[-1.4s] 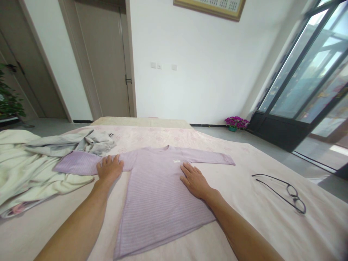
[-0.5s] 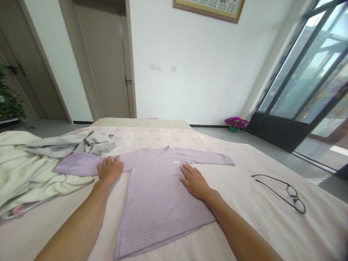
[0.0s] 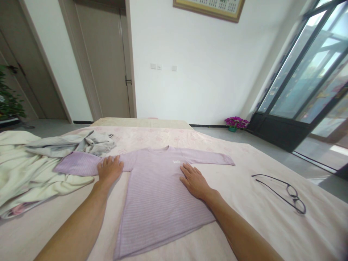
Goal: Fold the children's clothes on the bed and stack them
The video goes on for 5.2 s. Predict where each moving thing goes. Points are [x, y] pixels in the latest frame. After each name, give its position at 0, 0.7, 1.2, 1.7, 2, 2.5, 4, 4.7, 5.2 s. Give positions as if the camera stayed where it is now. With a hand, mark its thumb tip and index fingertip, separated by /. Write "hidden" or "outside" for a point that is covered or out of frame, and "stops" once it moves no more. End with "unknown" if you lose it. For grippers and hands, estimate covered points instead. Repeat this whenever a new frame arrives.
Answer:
left hand: [121, 161]/[119, 158] [121, 162]/[119, 158] [121, 162]/[120, 157] [121, 162]/[120, 158] [121, 162]/[120, 158] [121, 162]/[120, 157] [130, 164]/[127, 156] [87, 160]/[83, 152] [96, 154]/[93, 144]

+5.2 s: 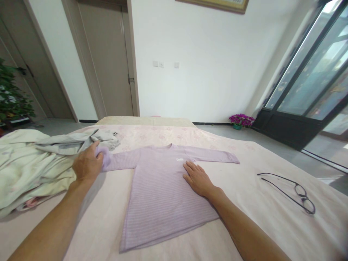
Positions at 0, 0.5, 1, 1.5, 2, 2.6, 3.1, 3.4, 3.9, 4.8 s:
lilac long-sleeved child's shirt: [163, 186] [163, 187] [162, 188] [162, 186] [163, 186] [176, 184] [175, 184] stops
left hand: [101, 152]/[98, 142] [135, 165]/[135, 165] [152, 168]/[151, 173] [132, 182]/[126, 191] [134, 202]/[130, 204] [166, 193]/[165, 194] [153, 150]/[154, 156] [154, 148]/[154, 150] [154, 149]/[153, 150] unknown
right hand: [184, 175]/[183, 165] [184, 175]/[183, 166] [158, 176]/[156, 167] [166, 164]/[167, 159] [172, 155]/[172, 152] [188, 145]/[186, 136] [167, 190]/[151, 187] [172, 183]/[161, 183] [176, 212]/[168, 209] [160, 222]/[161, 217]

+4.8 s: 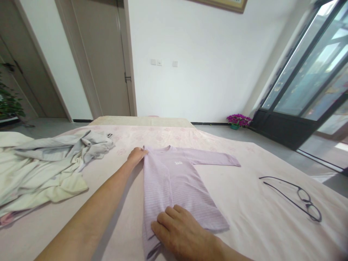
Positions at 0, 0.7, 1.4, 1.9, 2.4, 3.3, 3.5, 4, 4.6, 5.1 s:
lilac long-sleeved child's shirt: [173, 188] [156, 186] [153, 188] [154, 190] [154, 191] [154, 193] [154, 192] stops
right hand: [157, 240]/[158, 234] [157, 207]/[151, 206] [183, 220]/[176, 210] [194, 231]/[183, 224] [187, 224]/[181, 220] [195, 240]/[186, 247] [188, 239]/[184, 239] [188, 237]/[184, 240] [185, 193]/[182, 186] [176, 201]/[175, 181]

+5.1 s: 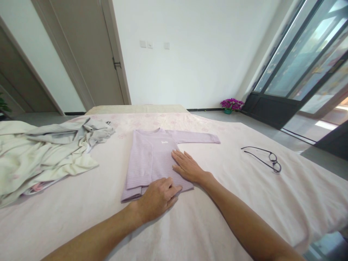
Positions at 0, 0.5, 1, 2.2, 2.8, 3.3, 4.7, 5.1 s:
lilac long-sleeved child's shirt: [156, 160] [156, 160] [156, 160] [158, 160] [158, 161] [153, 162] [147, 160] [149, 160]
left hand: [176, 198]/[182, 190] [161, 171]/[163, 162] [156, 175]/[156, 162] [149, 153]/[150, 148] [143, 150]/[144, 145] unknown
right hand: [174, 166]/[172, 153] [174, 166]/[173, 154] [177, 163]/[174, 154] [182, 135]/[183, 125] [182, 159]/[182, 153] [177, 172]/[175, 159] [152, 138]/[151, 137] [162, 131]/[159, 135]

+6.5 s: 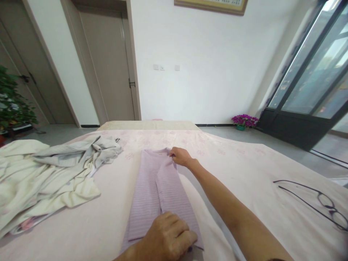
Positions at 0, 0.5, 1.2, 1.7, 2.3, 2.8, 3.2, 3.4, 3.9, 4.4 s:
left hand: [190, 238]/[194, 239] [189, 233]/[187, 230] [167, 231]/[175, 230] [166, 233]/[174, 232] [149, 182]/[151, 184] [127, 163]/[128, 159] [129, 162]/[129, 159] [124, 159]/[124, 155] [125, 159]/[125, 154] [158, 194]/[167, 194]
right hand: [176, 156]/[170, 155] [177, 155]/[171, 154] [182, 151]/[178, 148] [175, 153]/[175, 153] [181, 154]/[178, 149] [178, 158]/[177, 153] [173, 164]/[174, 162] [177, 161]/[175, 161] [167, 166]/[164, 165] [175, 152]/[172, 158]

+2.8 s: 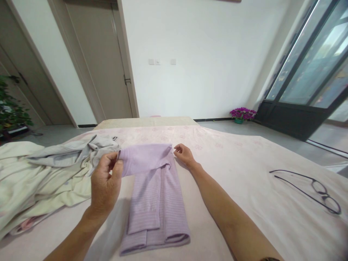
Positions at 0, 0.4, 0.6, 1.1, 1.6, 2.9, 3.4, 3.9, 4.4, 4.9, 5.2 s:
left hand: [121, 161]/[122, 157] [124, 160]/[124, 156] [119, 157]/[119, 153] [120, 156]/[119, 152] [154, 189]/[163, 189] [170, 191]/[171, 173] [172, 203]/[173, 183] [178, 234]/[185, 200] [179, 233]/[185, 200] [179, 233]/[184, 200] [179, 221]/[183, 199]
right hand: [176, 153]/[174, 149] [171, 160]/[171, 158] [175, 156]/[173, 157] [165, 162]/[161, 161] [172, 148]/[170, 153] [171, 151]/[170, 149] [171, 151]/[169, 148] [174, 150]/[171, 147] [171, 152]/[168, 148] [165, 157]/[162, 152] [165, 158]/[160, 157]

